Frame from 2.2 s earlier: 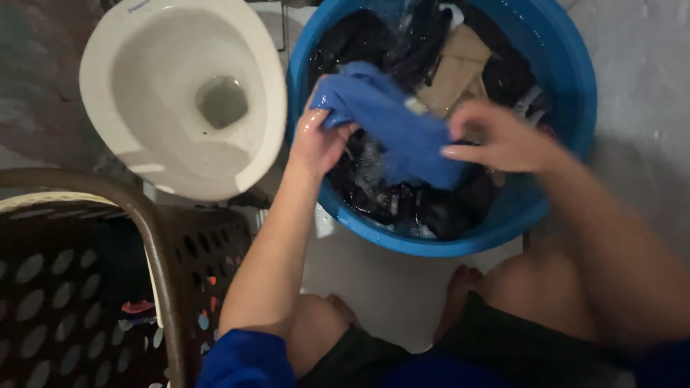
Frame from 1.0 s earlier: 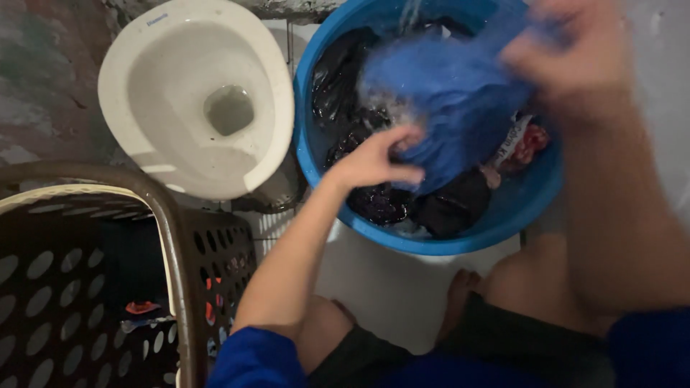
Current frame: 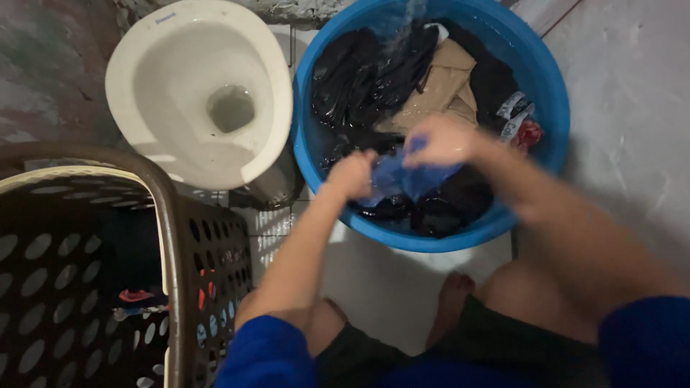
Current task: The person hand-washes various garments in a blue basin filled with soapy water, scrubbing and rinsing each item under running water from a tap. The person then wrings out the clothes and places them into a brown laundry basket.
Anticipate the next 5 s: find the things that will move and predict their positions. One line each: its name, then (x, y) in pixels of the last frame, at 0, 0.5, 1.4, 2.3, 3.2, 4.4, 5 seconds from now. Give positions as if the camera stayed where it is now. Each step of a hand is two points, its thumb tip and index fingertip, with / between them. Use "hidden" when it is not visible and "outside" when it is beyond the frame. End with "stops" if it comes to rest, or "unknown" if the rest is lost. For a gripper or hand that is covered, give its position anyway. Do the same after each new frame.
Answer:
blue garment: (408, 176) (388, 144) (409, 175) (403, 156) (407, 177) (400, 83) (493, 35)
left hand: (369, 186)/(370, 160) (335, 108)/(371, 107) (384, 193)/(388, 172) (369, 112)/(395, 110) (385, 209)/(376, 175) (352, 120)/(354, 92) (409, 184)/(375, 125)
right hand: (411, 166)/(411, 154) (400, 114)/(397, 87) (399, 182)/(393, 158) (384, 145)/(388, 140) (393, 170)/(400, 164) (440, 60)/(433, 46) (541, 32)/(511, 7)

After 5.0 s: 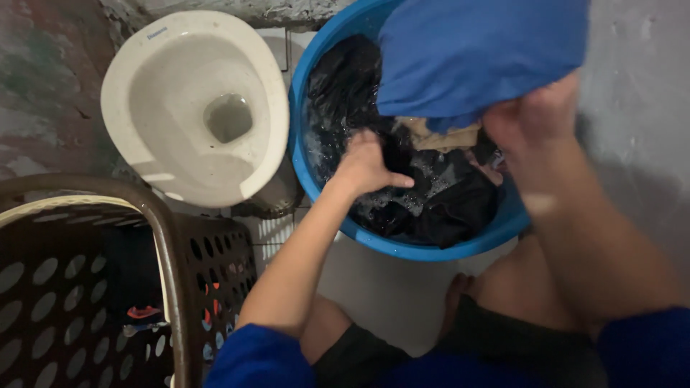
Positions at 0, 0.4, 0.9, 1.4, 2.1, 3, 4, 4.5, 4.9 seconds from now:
blue garment: (480, 54) (388, 110) (396, 170) (365, 156) (369, 187) (192, 248) stops
large black garment: (455, 207) (455, 207) (455, 207) (455, 207) (455, 207) (455, 207) (465, 207) (573, 140) (494, 131)
left hand: (413, 188)/(376, 130) (319, 106)/(364, 68) (399, 156)/(403, 132) (380, 99)/(390, 110) (418, 156)/(424, 155) (385, 225)/(377, 185) (414, 213)/(426, 194) (466, 167)/(450, 81) (395, 133)/(400, 74)
right hand: (536, 34)/(505, 11) (422, 112)/(410, 87) (429, 107)/(388, 114) (405, 147)/(414, 130) (392, 227)/(382, 211) (426, 188)/(437, 177) (432, 177)/(427, 172) (541, 113)/(529, 57) unknown

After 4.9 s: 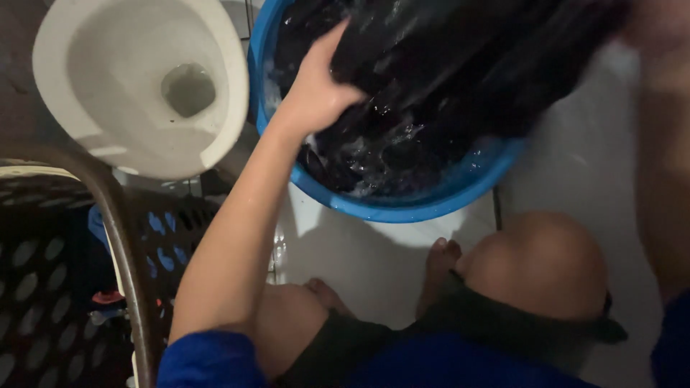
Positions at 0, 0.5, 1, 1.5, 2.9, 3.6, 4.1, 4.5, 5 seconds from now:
large black garment: (453, 70) (383, 160) (380, 149) hidden (386, 155) (539, 81) (447, 119) (407, 120) (440, 138)
left hand: (364, 96)/(366, 26) (349, 191)/(357, 160) (365, 199)/(365, 157) (476, 171)/(348, 48) (269, 229)/(332, 196) unknown

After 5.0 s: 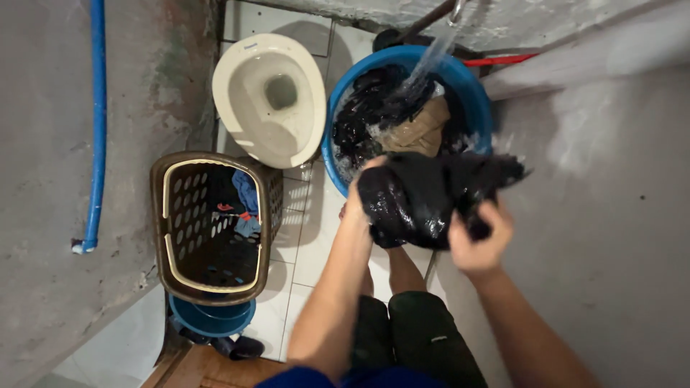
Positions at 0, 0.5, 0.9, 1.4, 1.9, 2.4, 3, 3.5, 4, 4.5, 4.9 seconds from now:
large black garment: (426, 199) (425, 237) (399, 222) (436, 213) (432, 246) (431, 221) (239, 251) stops
small black garment: hidden hidden hidden hidden hidden hidden hidden hidden (405, 194) (425, 218) (415, 198)
left hand: (379, 160)/(389, 159) (451, 201)/(460, 195) (411, 181)/(422, 184) (383, 172)/(398, 181) (465, 212)/(453, 208) (430, 195)/(419, 195) (176, 297)/(169, 297) (369, 243)/(368, 229) (387, 201)/(390, 194) (421, 239)/(424, 226) (404, 224)/(409, 205)
right hand: (459, 215)/(478, 204) (424, 303)/(397, 290) (407, 259)/(401, 243) (471, 232)/(471, 211) (418, 325)/(412, 313) (387, 294)/(372, 283) (260, 309)/(231, 291) (413, 210)/(421, 204) (406, 206)/(414, 195) (452, 234)/(451, 224) (439, 219)/(437, 206)

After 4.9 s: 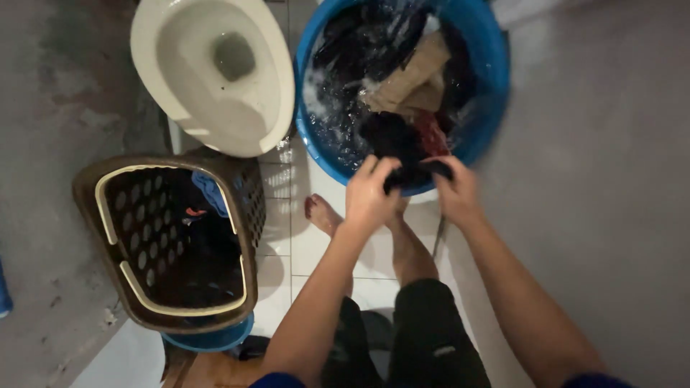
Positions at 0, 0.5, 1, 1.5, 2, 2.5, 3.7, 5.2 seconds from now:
small black garment: (401, 154) (372, 141) (399, 188) (439, 173) (427, 179) (433, 200) (453, 226) (199, 245)
left hand: (393, 190)/(395, 166) (364, 153)/(362, 123) (397, 174)/(375, 143) (454, 197)/(454, 171) (407, 171)/(407, 142) (373, 220)/(408, 175) (476, 177)/(484, 190) (250, 266)/(232, 253)
right hand: (435, 174)/(430, 158) (373, 147)/(376, 136) (432, 216)/(424, 207) (519, 186)/(495, 172) (463, 179)/(432, 171) (472, 193)/(437, 182) (451, 293)/(459, 293) (355, 202)/(357, 179)

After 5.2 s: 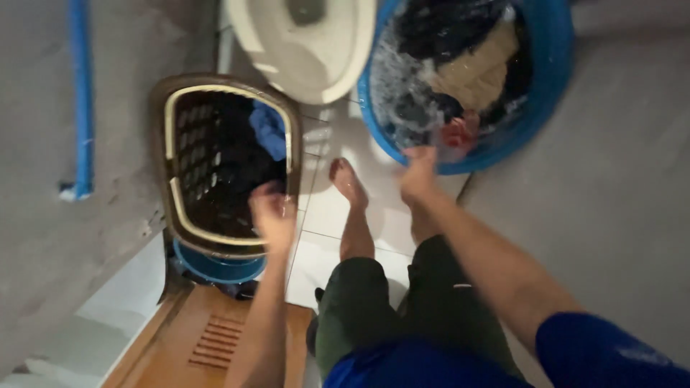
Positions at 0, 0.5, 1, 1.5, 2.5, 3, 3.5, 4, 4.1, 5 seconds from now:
red patterned garment: (458, 134) (458, 134) (425, 139) (448, 196) (448, 139) (493, 166) (517, 187) (505, 211) (504, 207) (509, 203)
left hand: (288, 210)/(273, 193) (420, 139)/(426, 125) (415, 147)/(415, 122) (437, 144)/(443, 140) (397, 130)/(396, 123) (444, 188)/(435, 121) (543, 215)/(544, 190) (552, 238)/(541, 216) (522, 187)/(501, 162) (522, 212)/(524, 179)
right hand: (397, 175)/(405, 154) (434, 130)/(460, 119) (434, 139)/(435, 134) (503, 221)/(500, 220) (413, 145)/(417, 128) (498, 222)/(508, 223) (587, 199)/(563, 182) (511, 174)/(471, 168) (523, 167)/(479, 159) (554, 180)/(512, 155)

